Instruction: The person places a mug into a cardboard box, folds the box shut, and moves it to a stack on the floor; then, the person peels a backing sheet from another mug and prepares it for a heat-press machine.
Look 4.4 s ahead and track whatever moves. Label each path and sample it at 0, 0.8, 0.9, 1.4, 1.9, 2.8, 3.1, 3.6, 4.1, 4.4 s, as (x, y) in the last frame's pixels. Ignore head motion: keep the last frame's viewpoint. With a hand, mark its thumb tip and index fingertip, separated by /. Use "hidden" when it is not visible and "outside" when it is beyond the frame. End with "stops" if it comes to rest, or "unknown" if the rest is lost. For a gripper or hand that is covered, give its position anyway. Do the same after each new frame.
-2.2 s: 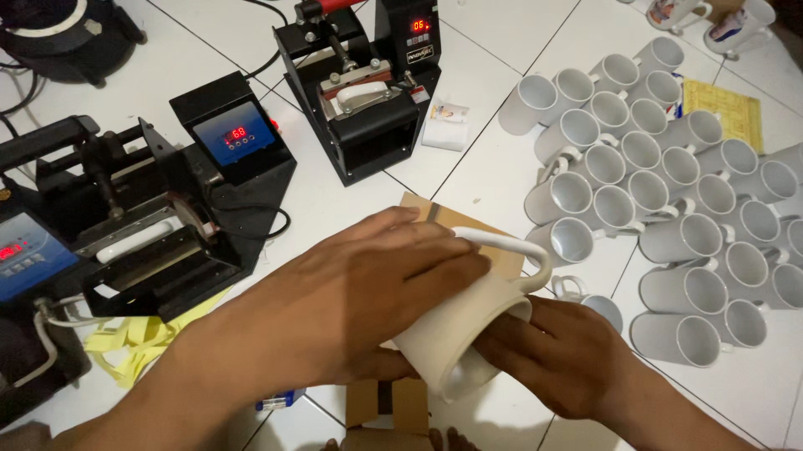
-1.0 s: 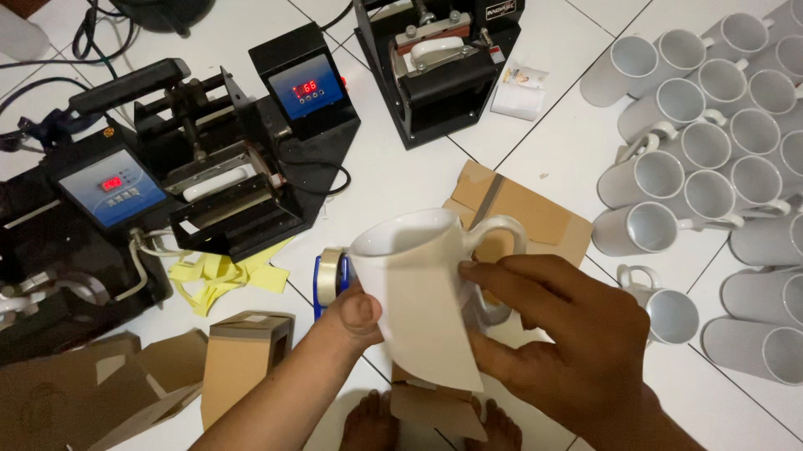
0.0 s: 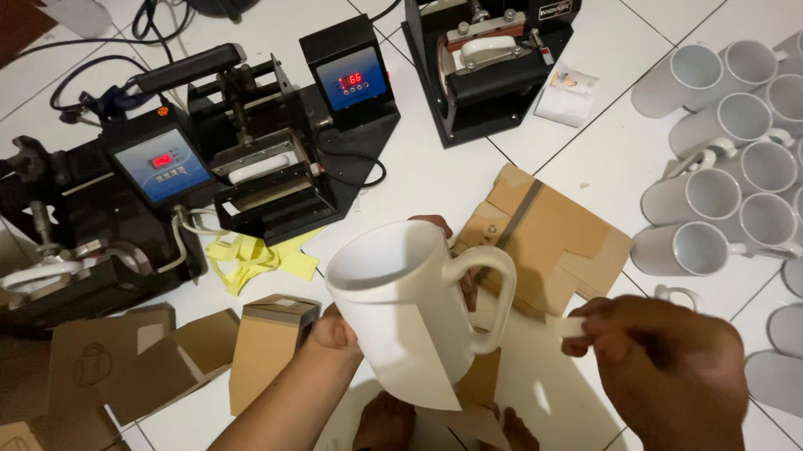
white mug wrapped in transfer paper: (404, 307) (420, 273) (424, 272) (440, 278) (437, 309) (427, 341) (420, 356) (485, 358) (494, 287) (471, 288)
small piece of clear tape: (567, 327) (528, 327) (529, 326) (516, 296) hidden hidden hidden hidden hidden hidden
left hand: (356, 340)/(438, 245) (403, 326)/(426, 211) (412, 326)/(426, 211) (433, 334)/(445, 218) (402, 362)/(443, 289) (380, 403)/(424, 332) (416, 358)/(461, 286) (451, 440)/(510, 286) (516, 353)/(494, 239) (491, 337)/(476, 252)
right hand: (606, 341)/(592, 336) (547, 337)/(547, 327) (535, 338)/(547, 331) (498, 313)/(518, 307) (489, 346)/(520, 258) (507, 350)/(528, 258) (502, 387)/(529, 331) (634, 331)/(612, 350) (590, 297)/(576, 311) (534, 321)/(536, 308)

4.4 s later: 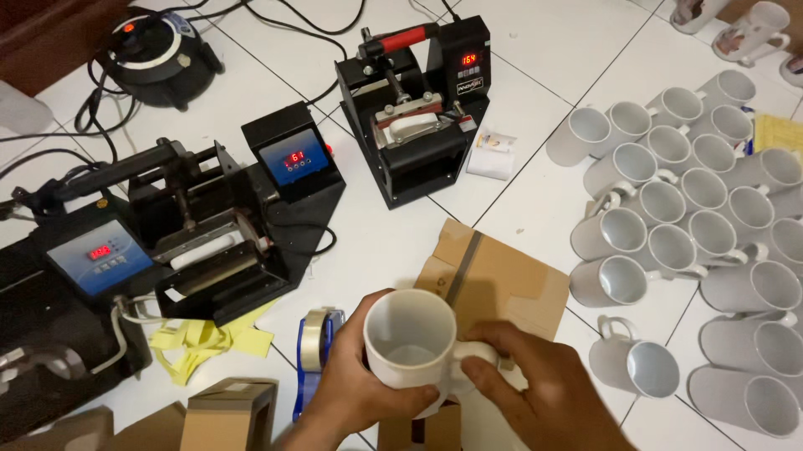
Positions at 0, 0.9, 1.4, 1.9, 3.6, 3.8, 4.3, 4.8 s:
white mug wrapped in transfer paper: (412, 345) (745, 299) (711, 303) (685, 296) hidden hidden hidden hidden
left hand: (432, 393)/(413, 309) (440, 364)/(420, 281) (427, 362)/(413, 286) (423, 343)/(415, 295) unknown
right hand: (471, 370)/(474, 356) (774, 360)/(764, 361) (729, 341)/(734, 368) (683, 339)/(694, 356) (428, 160)/(427, 180) (424, 158)/(426, 183) stops

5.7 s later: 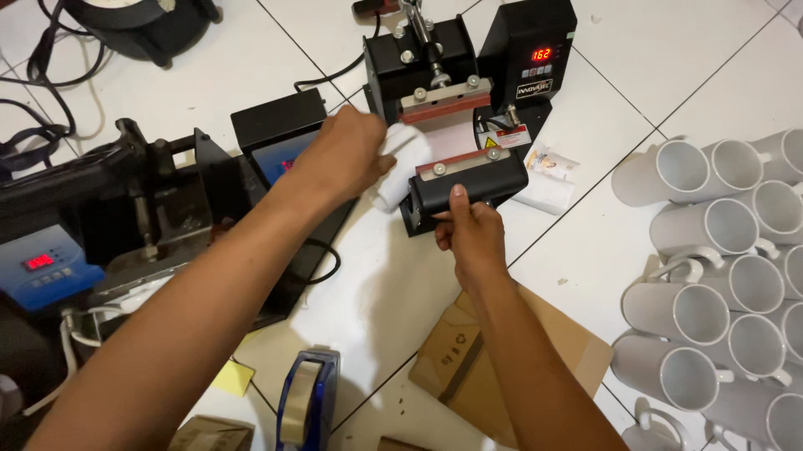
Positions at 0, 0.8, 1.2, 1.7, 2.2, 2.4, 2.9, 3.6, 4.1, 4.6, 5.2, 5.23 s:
white mug wrapped in transfer paper: hidden hidden outside (783, 422) outside outside outside (600, 145) (534, 121) (494, 141) (445, 158) (445, 158)
white ceramic mug: (399, 163) (357, 323) (368, 336) (377, 343) stops
left hand: (387, 168)/(372, 163) (417, 348)/(427, 355) (417, 367)/(418, 381) (428, 385)/(431, 391) outside outside outside (434, 286)/(393, 252) (451, 285)/(393, 250) (457, 298)/(393, 248) stops
right hand: (459, 193)/(441, 223) (668, 432)/(642, 444) outside outside outside outside outside (660, 163)/(664, 160) (569, 130)/(554, 129) (541, 125)/(529, 137) (444, 139)/(458, 142) (444, 145)/(454, 142)

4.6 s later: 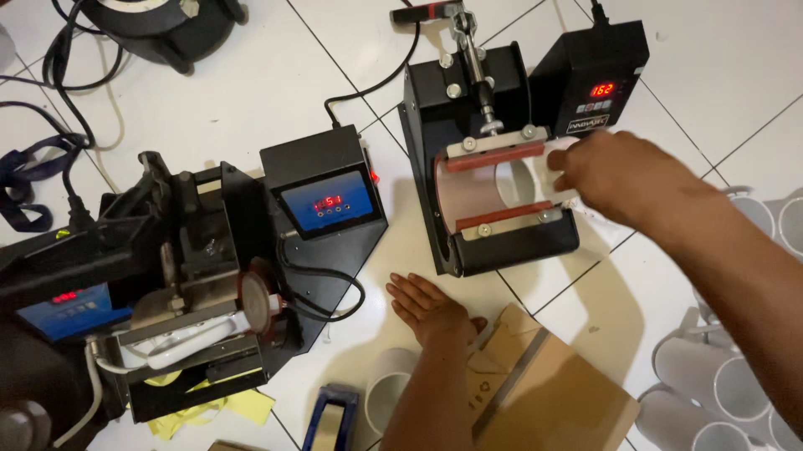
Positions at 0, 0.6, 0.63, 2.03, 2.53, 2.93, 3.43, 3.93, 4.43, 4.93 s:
white mug wrapped in transfer paper: (529, 179) (475, 191) (476, 191) (502, 196) stops
red-handled heat press lever: (422, 14) (422, 14) (422, 14) outside (447, 7) (478, 43) (535, 107) (550, 96) stops
left hand: (475, 342)/(411, 281) (479, 336)/(411, 281) (480, 335)/(410, 281) (487, 338)/(411, 281) (488, 329)/(413, 286) stops
right hand: (589, 185)/(573, 192) (479, 194)/(493, 195) (478, 202)/(489, 194) (434, 10)/(452, 15) unknown

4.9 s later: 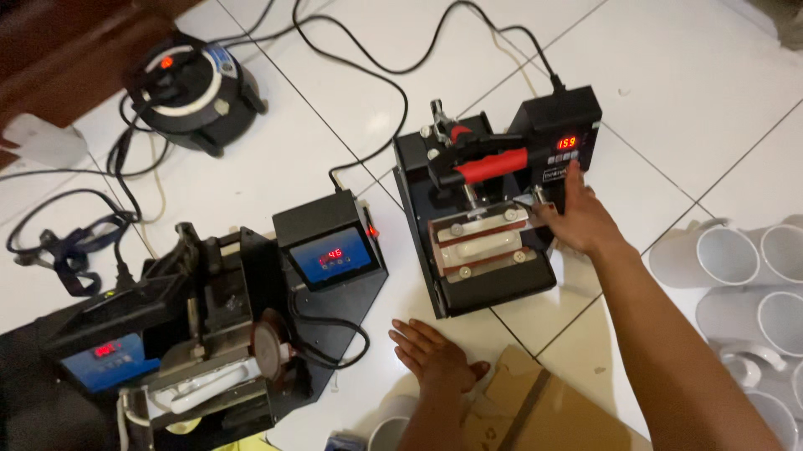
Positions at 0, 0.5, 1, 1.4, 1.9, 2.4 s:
white ceramic mug: (391, 425) (391, 425) (391, 425) (391, 425) (399, 424) outside
left hand: (487, 375)/(412, 329) (484, 381)/(409, 331) (465, 411)/(441, 386) outside outside outside
right hand: (540, 212)/(578, 168) (570, 362)/(571, 338) outside outside outside outside

